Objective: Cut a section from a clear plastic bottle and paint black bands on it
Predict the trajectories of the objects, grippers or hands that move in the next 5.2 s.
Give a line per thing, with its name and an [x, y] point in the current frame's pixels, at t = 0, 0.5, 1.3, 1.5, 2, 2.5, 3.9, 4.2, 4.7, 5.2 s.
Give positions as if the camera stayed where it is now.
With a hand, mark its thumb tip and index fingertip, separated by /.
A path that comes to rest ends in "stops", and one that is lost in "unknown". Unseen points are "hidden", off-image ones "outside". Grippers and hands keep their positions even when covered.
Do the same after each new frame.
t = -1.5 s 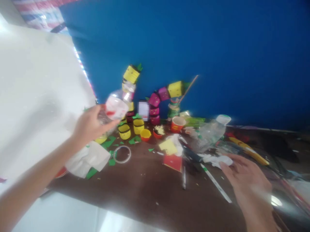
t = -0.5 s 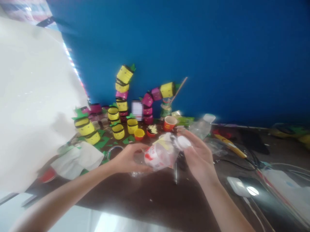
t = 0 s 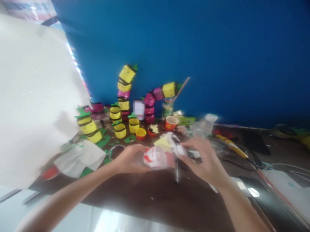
clear plastic bottle: [155, 159] [147, 169] [146, 165] [147, 164] [153, 160] [152, 155] [144, 143] [138, 137] [146, 144] [148, 153]
white bottle cap: [181, 151] [180, 162] [177, 158] [176, 160] [178, 159] hidden [165, 133] [159, 123] [173, 132] hidden
black and yellow utility knife: [184, 151] [184, 151] [184, 151] [184, 151] [184, 151] [184, 151] hidden [164, 153] [185, 147] [177, 155]
red and white bottle label: [154, 158] [151, 168] [149, 164] [149, 164] [152, 160] [152, 155] [151, 139] [145, 132] [152, 141] [156, 152]
left hand: [150, 170]/[152, 150] [141, 176]/[152, 161] [140, 173]/[151, 159] [143, 172]/[149, 156] [145, 168]/[149, 151] [148, 166]/[146, 148] [138, 154]/[130, 141] [133, 149]/[124, 138] [137, 156]/[130, 142] [139, 161]/[136, 145]
right hand: [179, 154]/[180, 147] [184, 168]/[178, 157] [179, 164]/[172, 152] [177, 165]/[172, 156] [176, 157]/[176, 166] [193, 161]/[191, 163] unknown

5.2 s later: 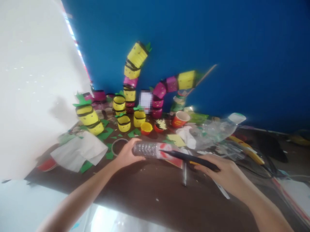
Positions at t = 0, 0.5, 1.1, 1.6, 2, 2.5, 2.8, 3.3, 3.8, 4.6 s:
clear plastic bottle: [155, 151] [155, 150] [155, 150] [155, 149] [157, 151] [157, 155] [157, 154] [154, 146] stops
black and yellow utility knife: [193, 160] [195, 156] [191, 154] [214, 150] [183, 139] [173, 144] [185, 139] [188, 166] [185, 165] [201, 170]
red and white bottle label: [164, 151] [164, 151] [163, 150] [163, 149] [164, 152] [165, 156] [165, 155] [162, 146] [162, 145] [161, 144]
left hand: [144, 159]/[142, 141] [144, 158]/[141, 140] [143, 158]/[141, 140] [143, 157]/[140, 140] [143, 158]/[141, 141] [143, 161]/[142, 144] [143, 160]/[142, 142] [142, 153]/[139, 139] stops
right hand: [196, 163]/[195, 162] [200, 159]/[197, 158] [196, 157]/[193, 153] [219, 156]/[212, 146] [174, 155]/[176, 143] [171, 152]/[169, 150] [187, 151]/[183, 144] [194, 173]/[189, 164] [193, 174]/[182, 165] [205, 176]/[196, 166]

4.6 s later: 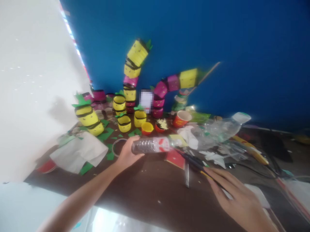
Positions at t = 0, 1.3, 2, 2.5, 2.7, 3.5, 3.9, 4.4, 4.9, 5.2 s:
clear plastic bottle: [156, 145] [155, 146] [158, 154] [158, 155] [158, 155] [156, 153] [157, 153] [157, 148] [154, 145] [154, 143]
black and yellow utility knife: [204, 173] [200, 167] [199, 173] [198, 180] stops
red and white bottle label: [162, 144] [161, 145] [165, 155] [166, 156] [166, 156] [164, 154] [164, 153] [166, 148] [164, 143] [169, 146]
left hand: [143, 153]/[139, 139] [144, 155]/[139, 139] [145, 161]/[143, 144] [145, 161]/[143, 144] [146, 161]/[144, 144] [146, 161]/[143, 144] [145, 160]/[143, 142] [145, 157]/[140, 140] [144, 156]/[138, 141] [142, 150]/[137, 143]
right hand: [209, 179]/[200, 167] [205, 175]/[200, 166] [169, 153]/[164, 147] [172, 156]/[164, 149] [173, 154]/[164, 149] [167, 154]/[160, 152] [167, 155]/[163, 155] [175, 156]/[173, 157] [168, 150]/[168, 151] [185, 150]/[186, 151]

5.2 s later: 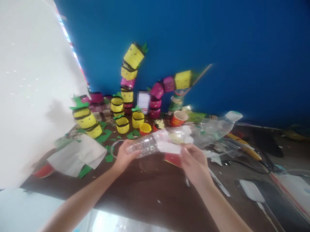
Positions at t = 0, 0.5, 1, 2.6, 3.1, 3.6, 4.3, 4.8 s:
clear plastic bottle: [153, 143] [157, 145] [148, 143] [157, 151] [158, 152] [154, 142] [156, 144] [159, 149]
white bottle cap: hidden [192, 131] [180, 125] hidden hidden hidden hidden hidden
black and yellow utility knife: [194, 176] [194, 176] [194, 176] [194, 176] [202, 175] [205, 178] [208, 177] [222, 180]
red and white bottle label: [167, 146] [167, 142] [171, 132] hidden hidden hidden hidden hidden
left hand: [140, 150]/[135, 144] [133, 146]/[140, 145] [132, 144]/[140, 149] [143, 159]/[140, 139] [144, 160]/[141, 142] [141, 152]/[135, 137] [143, 155]/[138, 138] [142, 157]/[140, 141]
right hand: [182, 149]/[183, 150] [193, 139]/[196, 141] [207, 122]/[211, 127] unknown

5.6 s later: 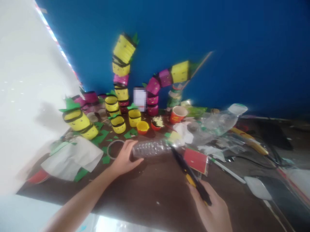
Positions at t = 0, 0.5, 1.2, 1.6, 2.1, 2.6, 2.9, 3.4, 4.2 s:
black and yellow utility knife: [191, 176] [177, 174] [170, 164] [171, 166] [171, 167] [186, 177] [182, 171] [179, 173] [171, 161]
left hand: [141, 158]/[138, 141] [142, 159]/[138, 142] [141, 159]/[139, 141] [141, 159]/[140, 142] [139, 156]/[139, 142] [133, 150]/[137, 142] [134, 153]/[137, 143] [141, 159]/[135, 139] [141, 160]/[140, 143]
right hand: [191, 184]/[191, 181] [178, 183]/[177, 177] [178, 184]/[172, 163] [178, 184]/[172, 163] [179, 182]/[171, 165] [187, 184]/[182, 168] [185, 177]/[180, 161] [182, 179]/[177, 163] [183, 173]/[173, 156]

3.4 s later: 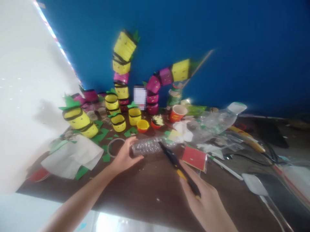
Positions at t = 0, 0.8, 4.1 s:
black and yellow utility knife: [180, 170] [172, 158] hidden
left hand: [142, 156]/[136, 137] [142, 157]/[140, 141] [143, 156]/[140, 143]
right hand: [183, 176]/[177, 161] [183, 169]/[173, 153] unknown

